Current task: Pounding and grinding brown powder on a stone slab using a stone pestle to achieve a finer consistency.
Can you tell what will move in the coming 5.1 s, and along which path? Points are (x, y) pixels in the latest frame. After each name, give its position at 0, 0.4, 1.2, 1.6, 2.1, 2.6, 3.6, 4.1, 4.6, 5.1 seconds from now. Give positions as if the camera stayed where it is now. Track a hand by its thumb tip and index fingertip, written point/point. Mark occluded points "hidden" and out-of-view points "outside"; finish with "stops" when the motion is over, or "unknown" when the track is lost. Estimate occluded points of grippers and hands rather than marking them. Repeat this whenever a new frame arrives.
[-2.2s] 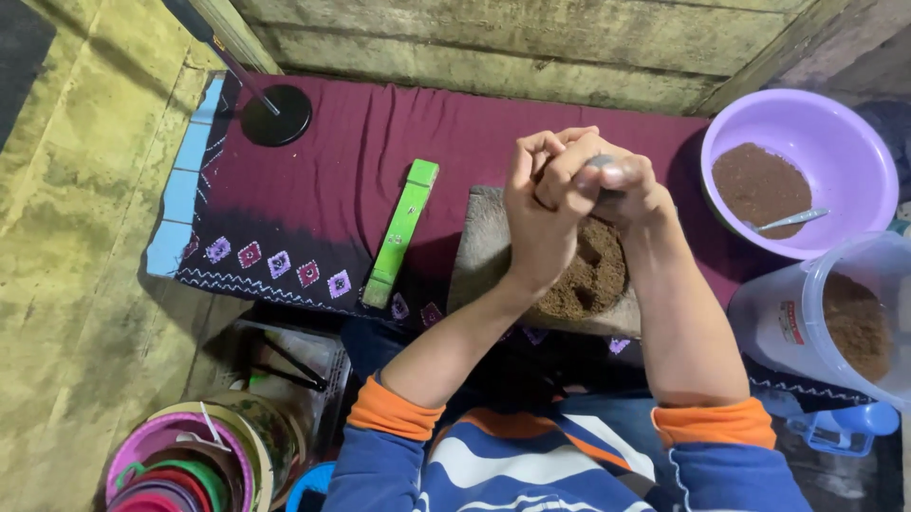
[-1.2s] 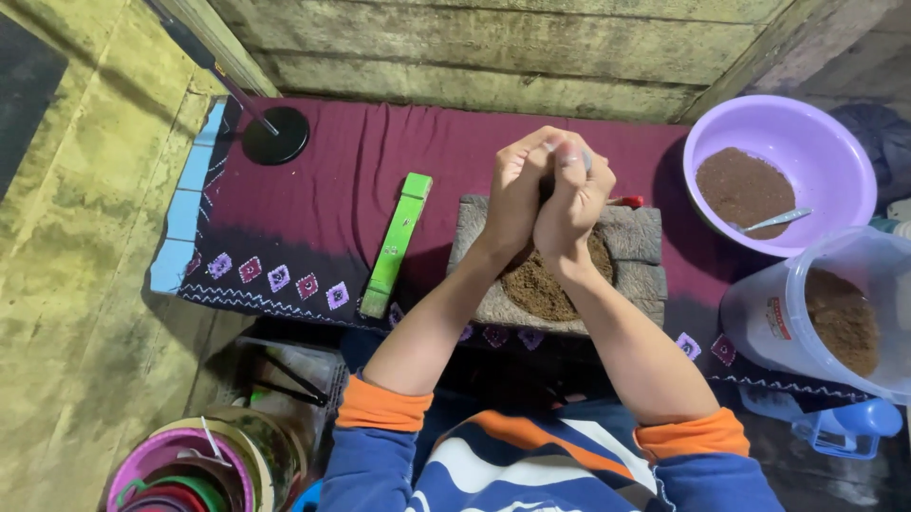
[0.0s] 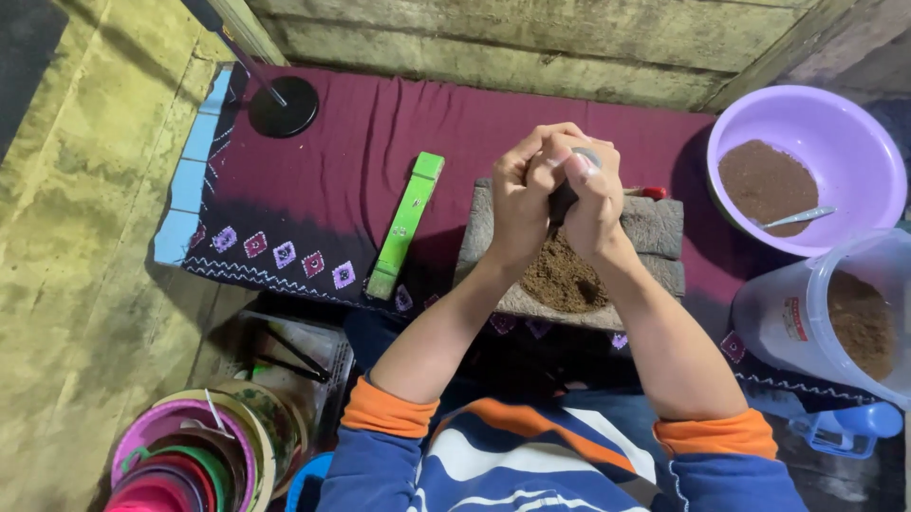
dark gray stone pestle: (567, 192) (594, 210) (575, 207) (587, 219) (574, 219) (617, 230) (603, 231) (592, 237) (620, 267) (599, 271)
left hand: (561, 153)/(588, 143) (605, 162)/(632, 147) (584, 168)/(608, 153) (604, 166)/(632, 156) (574, 185)/(594, 170) (635, 179)/(666, 164) (617, 182)/(640, 173) (608, 195)/(621, 188) (640, 222)/(663, 213) (606, 244)/(620, 236)
right hand: (566, 162)/(543, 189) (607, 167)/(571, 196) (582, 174)/(551, 201) (595, 181)/(558, 206) (581, 182)/(547, 207) (629, 198)/(588, 221) (613, 202)/(574, 226) (600, 195)/(561, 218) (645, 237)/(596, 253) (617, 241)/(574, 258)

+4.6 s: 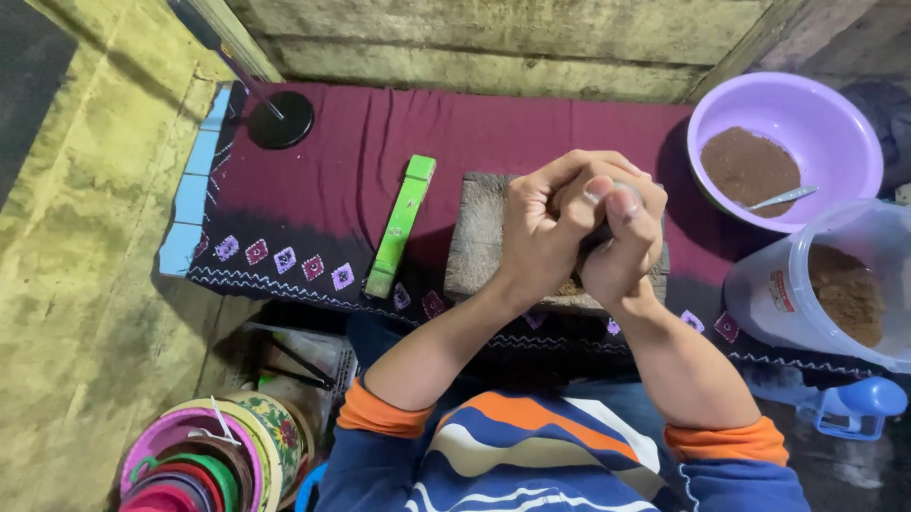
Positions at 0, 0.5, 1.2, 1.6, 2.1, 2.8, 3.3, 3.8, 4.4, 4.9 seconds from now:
dark gray stone pestle: (598, 232) (580, 240) (603, 211) (610, 220) (644, 242) (630, 247) (614, 245) (612, 242) (588, 207) (584, 209)
left hand: (608, 181)/(631, 176) (582, 209)/(598, 206) (604, 172)/(619, 178) (613, 185)/(624, 182) (658, 186)/(682, 188) (639, 204)/(659, 209) (618, 201)/(639, 210) (625, 192)/(649, 198) (598, 158)/(622, 165) (599, 156)/(629, 170)
right hand: (620, 204)/(578, 227) (596, 212)/(559, 234) (594, 188)/(566, 216) (604, 198)/(576, 224) (651, 226)/(615, 247) (629, 237)/(598, 255) (613, 234)/(585, 252) (622, 208)/(590, 234) (589, 187)/(569, 206) (594, 178)/(574, 210)

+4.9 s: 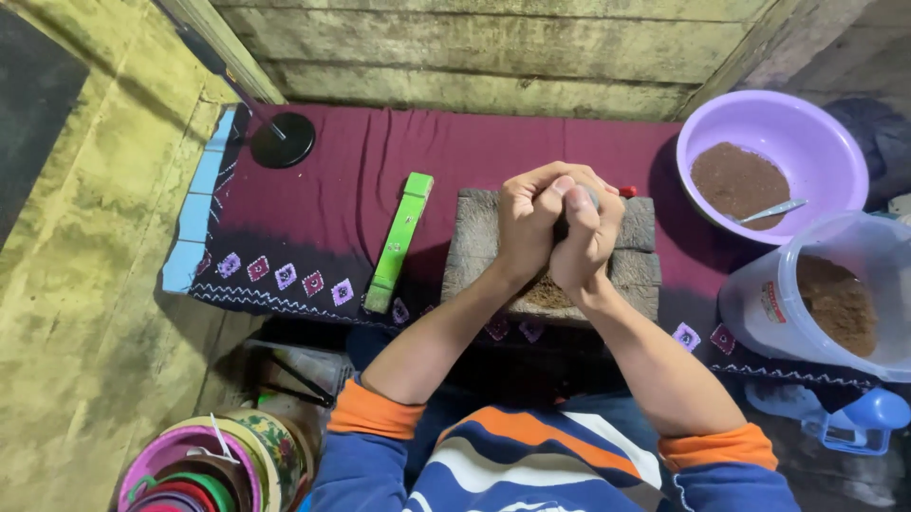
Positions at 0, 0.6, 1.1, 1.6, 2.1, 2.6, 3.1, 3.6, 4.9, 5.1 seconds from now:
dark gray stone pestle: (564, 222) (549, 202) (556, 190) (574, 225) (565, 236) (577, 227) (576, 226) (571, 223) (528, 170) (531, 168)
left hand: (574, 172)/(603, 184) (556, 146)/(579, 157) (560, 137)/(579, 151) (535, 186)/(583, 175) (541, 294)/(511, 247) (539, 308)/(521, 233) (532, 291)/(504, 223) (518, 269)/(498, 219) (564, 185)/(537, 134) (543, 165)/(549, 132)
right hand: (573, 192)/(557, 223) (568, 166)/(538, 192) (571, 165)/(549, 193) (594, 191)/(555, 219) (619, 188)/(575, 216) (644, 188)/(592, 212) (650, 189)/(598, 211) (652, 189)/(593, 204) (547, 147)/(511, 172) (561, 147)/(514, 172)

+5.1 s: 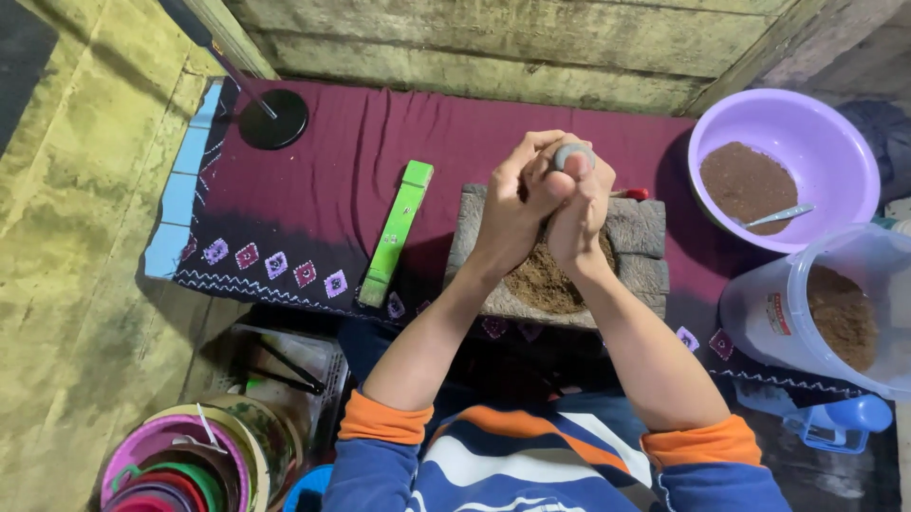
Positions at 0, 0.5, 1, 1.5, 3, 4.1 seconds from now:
dark gray stone pestle: (555, 178) (591, 202) (660, 189) (608, 204) (567, 161) (585, 194)
left hand: (576, 182)/(576, 138) (625, 163)/(630, 176) (708, 136)/(689, 179) (630, 152)/(640, 156) (567, 106)/(569, 159) (591, 144)/(610, 157)
right hand: (591, 157)/(533, 177) (612, 166)/(571, 191) (673, 162)/(623, 191) (607, 148)/(565, 179) (577, 123)/(561, 163) (588, 151)/(568, 189)

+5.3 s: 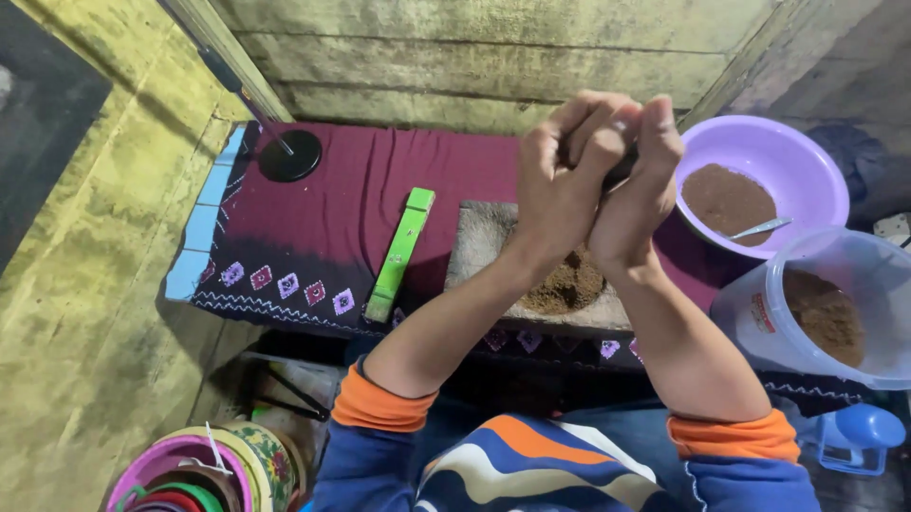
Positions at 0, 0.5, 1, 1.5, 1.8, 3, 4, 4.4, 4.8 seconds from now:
dark gray stone pestle: (621, 166) (550, 180) (547, 188) (579, 189) (622, 161) (575, 212) (580, 224) (583, 225) (594, 223)
left hand: (625, 126)/(636, 121) (547, 137)/(565, 148) (548, 144)/(569, 155) (582, 150)/(608, 166) (625, 109)/(651, 123) (577, 167)/(598, 179) (579, 178)/(593, 193) (584, 180)/(600, 192) (594, 176)/(614, 189)
right hand: (589, 161)/(540, 184) (572, 150)/(539, 184) (565, 157)/(533, 193) (596, 149)/(559, 178) (631, 96)/(596, 151) (593, 185)/(560, 217) (595, 208)/(558, 226) (599, 209)/(556, 222) (613, 185)/(576, 216)

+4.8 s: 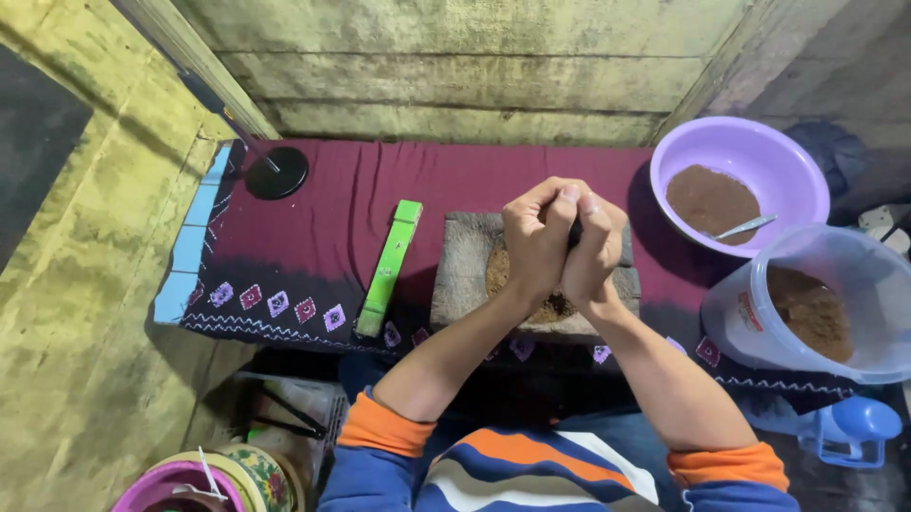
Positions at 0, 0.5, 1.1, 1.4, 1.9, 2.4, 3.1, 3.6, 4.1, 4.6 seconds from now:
dark gray stone pestle: (575, 232) (632, 221) (572, 221) (570, 229) (638, 186) (565, 191) (582, 216) (626, 156) (565, 190) (567, 200)
left hand: (572, 187)/(593, 199) (629, 172)/(643, 170) (565, 178)/(587, 189) (569, 186)/(589, 198) (632, 130)/(656, 136) (559, 141)/(579, 156) (589, 171)/(602, 188) (635, 112)/(649, 123) (564, 141)/(580, 159) (570, 155)/(591, 169)
right hand: (592, 194)/(559, 225) (633, 204)/(606, 241) (582, 202)/(551, 220) (584, 206)/(557, 229) (605, 167)/(573, 205) (579, 171)/(550, 200) (595, 182)/(561, 202) (638, 143)/(605, 167) (592, 166)/(563, 190) (586, 164)/(548, 186)

